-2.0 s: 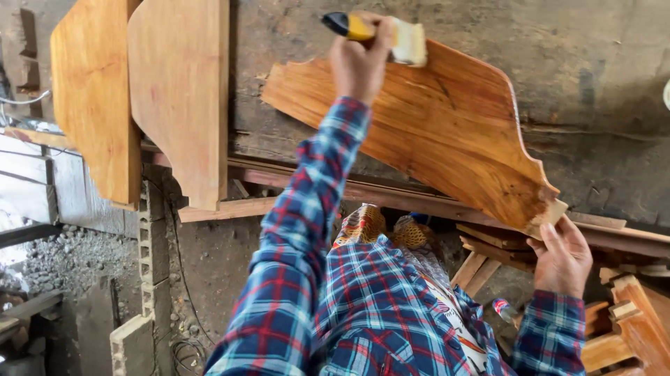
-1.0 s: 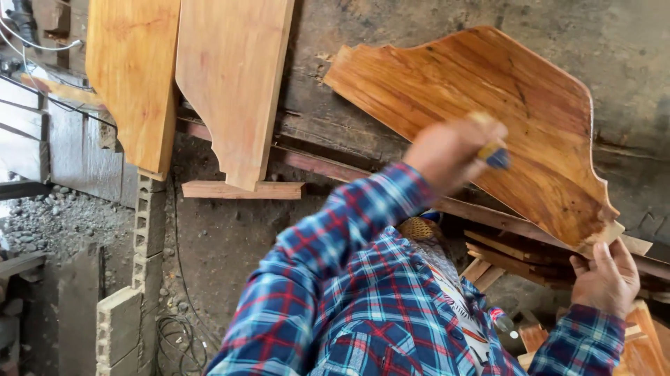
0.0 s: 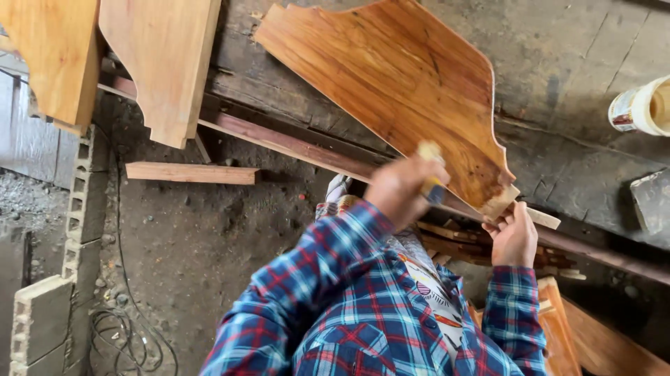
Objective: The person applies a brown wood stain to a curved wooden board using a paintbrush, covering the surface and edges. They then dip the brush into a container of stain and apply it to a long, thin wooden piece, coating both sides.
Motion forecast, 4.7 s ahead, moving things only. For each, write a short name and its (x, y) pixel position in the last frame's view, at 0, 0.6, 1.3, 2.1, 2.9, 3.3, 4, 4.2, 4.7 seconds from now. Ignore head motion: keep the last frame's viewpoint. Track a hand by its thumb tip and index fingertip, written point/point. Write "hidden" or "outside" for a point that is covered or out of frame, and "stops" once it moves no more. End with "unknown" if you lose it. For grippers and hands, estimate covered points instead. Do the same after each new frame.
paintbrush with yellow and black handle: (431, 172) (339, 92) (398, 111) (490, 159) (257, 127) (261, 107) (278, 80) (271, 93) (264, 139)
dark stained curved wooden board: (403, 89) (400, 83) (400, 83) (400, 83) (398, 101) (427, 140) (414, 136) (414, 142) (418, 151)
left hand: (440, 176)/(442, 165) (355, 88)/(350, 89) (416, 105)/(411, 103) (507, 154)/(502, 156) (259, 104)/(272, 122) (274, 83)/(273, 90) (296, 60)/(288, 78) (288, 72)/(277, 92) (277, 116)/(264, 135)
right hand: (521, 201)/(505, 196) (538, 217)/(513, 207) (527, 218)/(507, 210) (540, 237)/(525, 226) (493, 215)/(485, 215) (490, 274)/(489, 267) (530, 253)/(512, 253) (542, 239)/(518, 233) (574, 204)/(555, 230)

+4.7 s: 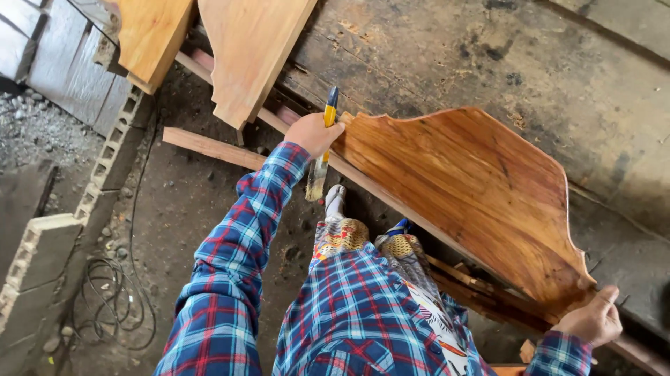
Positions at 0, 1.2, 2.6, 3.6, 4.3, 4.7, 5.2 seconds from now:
paintbrush with yellow and black handle: (323, 143) (98, 136) (83, 121) outside outside (111, 14) (192, 65)
dark stained curved wooden board: (471, 193) (204, 16) outside outside stops
pale curved wooden board: (251, 42) (251, 42) (251, 42) outside outside (325, 34) (396, 95)
left hand: (342, 124)/(324, 139) (90, 109)/(107, 122) (76, 94)/(94, 114) outside outside outside/(114, 0) (184, 43)/(195, 57)
right hand: (616, 288)/(589, 309) outside outside (265, 124)/(275, 133) (280, 101)/(287, 105) (344, 139)/(344, 143) (396, 208)/(394, 206)

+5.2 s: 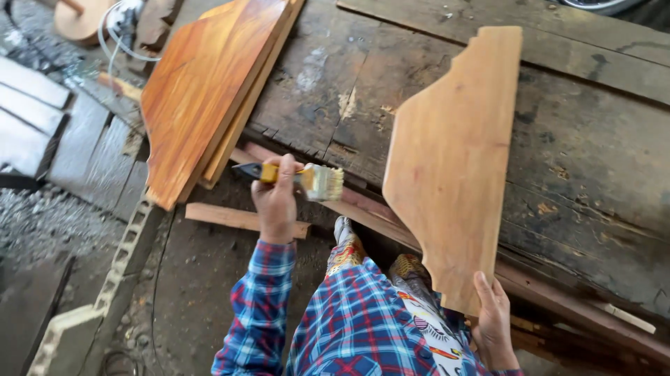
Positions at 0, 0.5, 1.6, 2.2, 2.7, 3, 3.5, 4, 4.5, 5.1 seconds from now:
paintbrush with yellow and black handle: (291, 176) (301, 257) (242, 234) (267, 231) (291, 286) (301, 275) (290, 241) (281, 217) (285, 203) (372, 177)
pale curved wooden board: (455, 167) (515, 186) (468, 179) (465, 173) (455, 162) (466, 164) (510, 179) stops
left hand: (285, 159)/(293, 168) (299, 239)/(304, 246) (226, 226)/(241, 226) (247, 230)/(258, 226) (274, 290)/(281, 281) (285, 280)/(292, 272) (274, 243)/(282, 237) (263, 214)/(272, 212) (267, 200)/(276, 195) (359, 169)/(365, 170)
right hand: (479, 274)/(472, 271) (539, 295)/(529, 286) (378, 266)/(377, 265) (472, 231)/(486, 203) (526, 196)/(527, 123) (528, 199)/(532, 128) (548, 249)/(599, 190) (460, 200)/(496, 165) (467, 170)/(498, 139) (581, 244)/(646, 227)

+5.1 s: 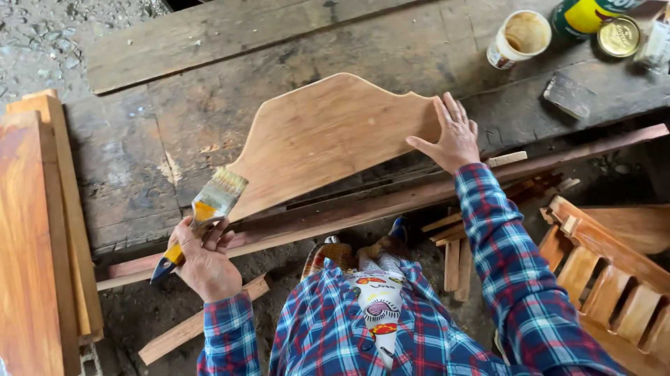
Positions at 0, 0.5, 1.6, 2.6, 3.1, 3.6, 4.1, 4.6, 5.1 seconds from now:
paintbrush with yellow and black handle: (201, 221) (299, 200) (323, 191) (385, 169) (455, 160) (447, 190) (456, 193) (458, 181) (458, 172)
pale curved wooden board: (330, 136) (335, 137) (360, 135) (354, 137) stops
white plastic cup of stain: (520, 39) (520, 39) (520, 39) (507, 77) (470, 167) (450, 197) (450, 199) (461, 184) (461, 181)
left hand: (179, 226)/(191, 220) (283, 205)/(289, 203) (311, 196)/(314, 192) (374, 169)/(377, 170) (466, 154)/(463, 155) (459, 182)/(451, 183) (469, 186)/(465, 180) (471, 175)/(474, 169) (470, 163)/(473, 162)
right hand: (409, 144)/(436, 101) (426, 136)/(438, 94) (471, 146)/(492, 103) (493, 96)/(543, 45) (462, 177)/(502, 139) (446, 212)/(479, 173) (448, 211)/(479, 176) (460, 199)/(492, 158) (456, 198)/(490, 152)

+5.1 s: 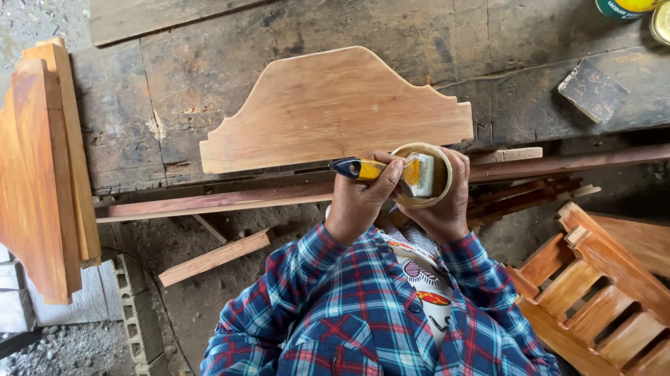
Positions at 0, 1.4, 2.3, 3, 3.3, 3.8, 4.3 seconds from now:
paintbrush with yellow and black handle: (387, 171) (415, 166) (440, 179) (361, 120) (361, 138) (402, 122) (320, 130)
white plastic cup of stain: (421, 175) (425, 174) (457, 154) (530, 56) (543, 39) stops
left hand: (400, 164)/(406, 162) (431, 166)/(417, 162) (448, 181)/(450, 153) (341, 125)/(352, 115) (350, 137)/(352, 133) (401, 113)/(403, 114) (331, 121)/(326, 122)
right hand: (402, 194)/(436, 152) (403, 195)/(438, 151) (430, 173)/(476, 136) (486, 77)/(552, 42) (503, 54)/(575, 25) (502, 64)/(581, 24) (501, 121)/(530, 98)

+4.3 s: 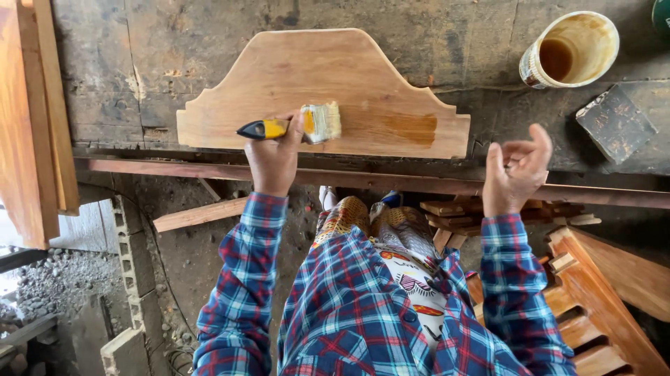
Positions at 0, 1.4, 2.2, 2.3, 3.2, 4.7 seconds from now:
paintbrush with yellow and black handle: (293, 125) (288, 97) (307, 63) (350, 69) (358, 142) (412, 145)
left hand: (305, 118)/(303, 116) (305, 88)/(295, 90) (317, 53)/(316, 54) (357, 59)/(354, 59) (369, 135)/(362, 132) (415, 150)/(414, 153)
right hand: (500, 143)/(536, 125) (463, 151)/(470, 133) stops

